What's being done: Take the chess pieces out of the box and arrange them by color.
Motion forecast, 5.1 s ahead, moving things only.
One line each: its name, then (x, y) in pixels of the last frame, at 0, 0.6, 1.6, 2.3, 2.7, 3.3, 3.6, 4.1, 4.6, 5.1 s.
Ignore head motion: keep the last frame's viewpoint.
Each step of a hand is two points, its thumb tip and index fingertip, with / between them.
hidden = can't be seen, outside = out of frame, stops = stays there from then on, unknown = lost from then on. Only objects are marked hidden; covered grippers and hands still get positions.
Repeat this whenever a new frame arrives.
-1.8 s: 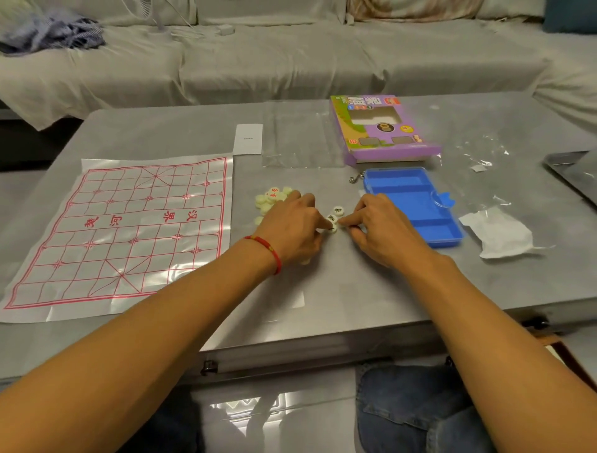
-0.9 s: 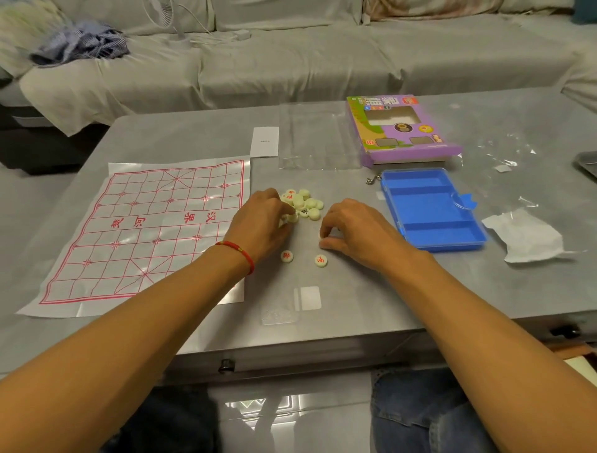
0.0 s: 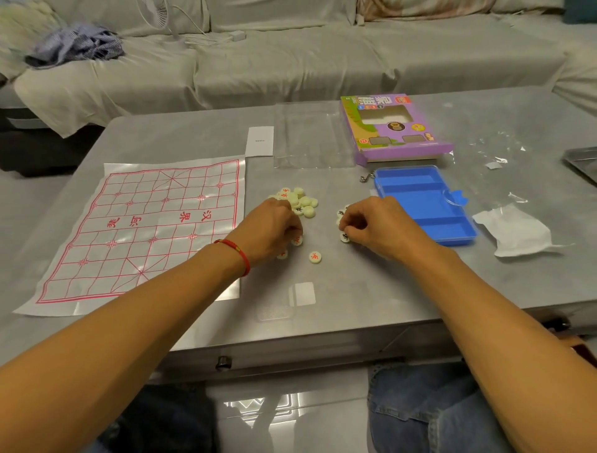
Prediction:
round chess piece with red character: (298, 240) (314, 255) stops
round chess piece with red character: hidden hidden hidden hidden hidden hidden hidden (271, 240) (295, 250) (295, 250)
round chess piece with black character: (344, 237) hidden hidden hidden hidden (355, 229) (355, 229) hidden hidden hidden
round chess piece with black character: hidden hidden (271, 230) (313, 217) (299, 212) (328, 224) (334, 222) hidden hidden hidden
left hand: (298, 230)/(302, 228) (292, 230)/(292, 225) (268, 217)/(274, 216) (325, 222)/(320, 202) (301, 215)/(301, 194) (327, 224)/(335, 200) (318, 219)/(331, 195) (251, 226)/(266, 215) (290, 213)/(290, 202) (289, 224)/(292, 210)
right hand: (349, 229)/(343, 230) (336, 220)/(334, 216) (311, 225)/(305, 217) (320, 210)/(312, 216) (333, 216)/(326, 219) (363, 215)/(367, 215) (353, 218)/(353, 217) (296, 241)/(269, 229) (340, 212)/(327, 210) (315, 215)/(303, 210)

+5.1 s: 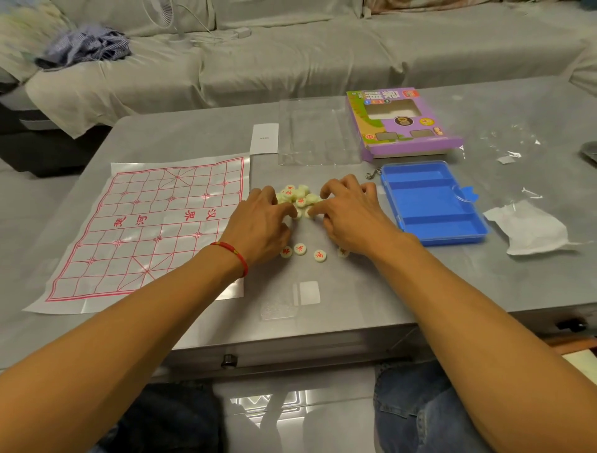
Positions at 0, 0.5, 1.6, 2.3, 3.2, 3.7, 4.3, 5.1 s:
round chess piece with red character: hidden hidden hidden hidden (331, 209) (302, 248) stops
left hand: (293, 222)/(297, 207) (321, 220)/(338, 207) (287, 190)/(280, 183) (280, 230)/(281, 210) (299, 209)/(305, 199) (282, 240)/(291, 233) (272, 232)/(284, 218) (278, 195)/(278, 187)
right hand: (319, 213)/(307, 208) (361, 215)/(343, 209) (290, 203)/(296, 195) (294, 205)/(294, 190) (332, 204)/(330, 204) (317, 227)/(313, 224) (285, 250)/(297, 233) (285, 200)/(288, 189)

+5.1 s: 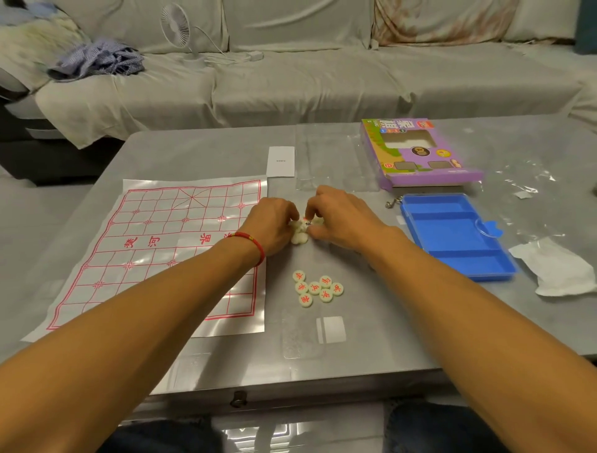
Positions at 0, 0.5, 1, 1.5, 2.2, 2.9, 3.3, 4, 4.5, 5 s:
round chess piece with red character: hidden (289, 226) (288, 262) (285, 269) stops
round chess piece with red character: hidden hidden hidden hidden hidden (328, 241) (347, 246) (316, 272) stops
left hand: (298, 221)/(296, 212) (290, 222)/(291, 216) (288, 253)/(290, 248) (290, 239)/(293, 228) (306, 255)/(304, 245) (314, 245)/(318, 228) (327, 253)/(325, 242) (291, 225)/(295, 209) (309, 246)/(316, 232) (293, 226)/(293, 212)
right hand: (306, 227)/(308, 216) (356, 246)/(356, 239) (305, 237)/(301, 225) (306, 231)/(304, 231) (306, 234)/(302, 226) (332, 231)/(331, 232) (348, 232)/(345, 237) (314, 233)/(307, 225) (340, 252)/(328, 252) (318, 222)/(302, 216)

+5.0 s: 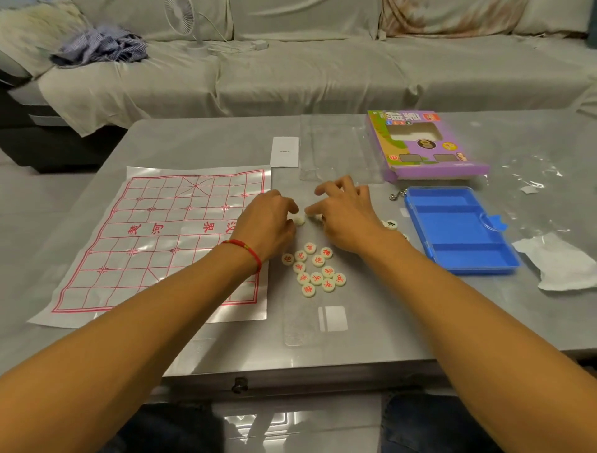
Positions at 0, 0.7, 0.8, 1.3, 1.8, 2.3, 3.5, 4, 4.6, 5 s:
round chess piece with black character: (298, 219) (312, 224) (323, 224) (359, 246) (359, 246) (359, 246) hidden hidden hidden hidden
round chess piece with black character: hidden hidden hidden hidden hidden (313, 209) (351, 242) hidden hidden hidden
round chess piece with red character: hidden hidden hidden hidden hidden hidden hidden (344, 220) (353, 217) (355, 259)
left hand: (296, 216)/(297, 202) (310, 215)/(311, 221) (319, 215)/(320, 224) (316, 222)/(315, 216) (329, 215)/(327, 202) (312, 208)/(311, 207) (340, 234)/(352, 231) (316, 216)/(316, 202) (325, 208)/(323, 212) (317, 217)/(318, 215)
right hand: (322, 213)/(306, 207) (340, 238)/(330, 229) (335, 234)/(335, 217) (388, 273)/(390, 264) (347, 224)/(348, 208) (343, 202)/(338, 202) (380, 268)/(376, 267) (347, 220)/(346, 205) (357, 208)/(353, 214) (357, 252)/(353, 255)

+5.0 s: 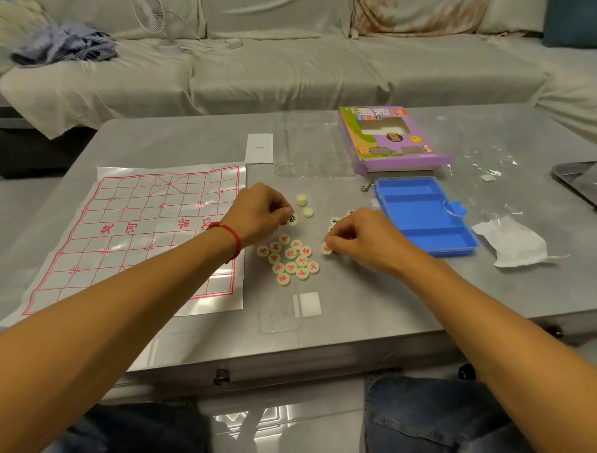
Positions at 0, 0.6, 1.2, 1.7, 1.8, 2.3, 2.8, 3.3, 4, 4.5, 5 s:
round chess piece with black character: (292, 219) (333, 245) hidden hidden hidden hidden hidden hidden hidden hidden hidden
round chess piece with red character: (327, 248) (310, 274) (310, 274) (310, 274) (310, 274) (310, 274) (310, 274) (310, 274) (310, 274) (310, 274) hidden
round chess piece with red character: (308, 212) (308, 212) (308, 212) (316, 214) (317, 214) (326, 216) (336, 274) (330, 276) stops
round chess piece with red character: (301, 200) (301, 200) (301, 200) (299, 205) (298, 206) (296, 212) (308, 227) (308, 238) stops
left hand: (291, 209)/(292, 208) (334, 231)/(333, 235) (293, 204)/(295, 190) (300, 200)/(306, 196) (298, 198)/(302, 194) (296, 208)/(299, 207) (305, 223)/(310, 217) (311, 231)/(315, 228) (287, 227)/(299, 220) (237, 240)/(254, 230) (210, 276)/(222, 263)
right hand: (329, 240)/(326, 244) (354, 226)/(354, 230) (337, 221)/(335, 223) (305, 209)/(309, 205) (306, 208)/(308, 208) (333, 205)/(329, 212) (336, 262)/(334, 265) (330, 254)/(330, 240) (361, 249)/(364, 254) (304, 280)/(314, 245) (307, 285)/(311, 256)

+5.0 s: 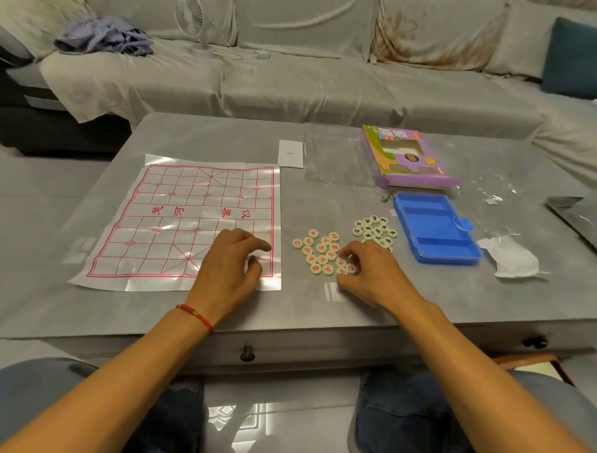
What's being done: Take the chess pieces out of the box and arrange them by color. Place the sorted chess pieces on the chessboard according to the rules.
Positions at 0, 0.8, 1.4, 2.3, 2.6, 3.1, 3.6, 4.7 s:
left hand: (255, 259)/(266, 249) (244, 262)/(252, 252) (224, 217)/(225, 202) (272, 259)/(276, 249) (312, 272)/(315, 255) (322, 274)/(324, 264) (273, 224)/(278, 215) (311, 240)/(313, 226)
right hand: (336, 276)/(340, 252) (325, 256)/(327, 246) (229, 182)/(230, 175) (317, 272)/(323, 256) (327, 275)/(326, 262) (327, 267)/(332, 258) (292, 222)/(295, 215) (323, 227)/(319, 220)

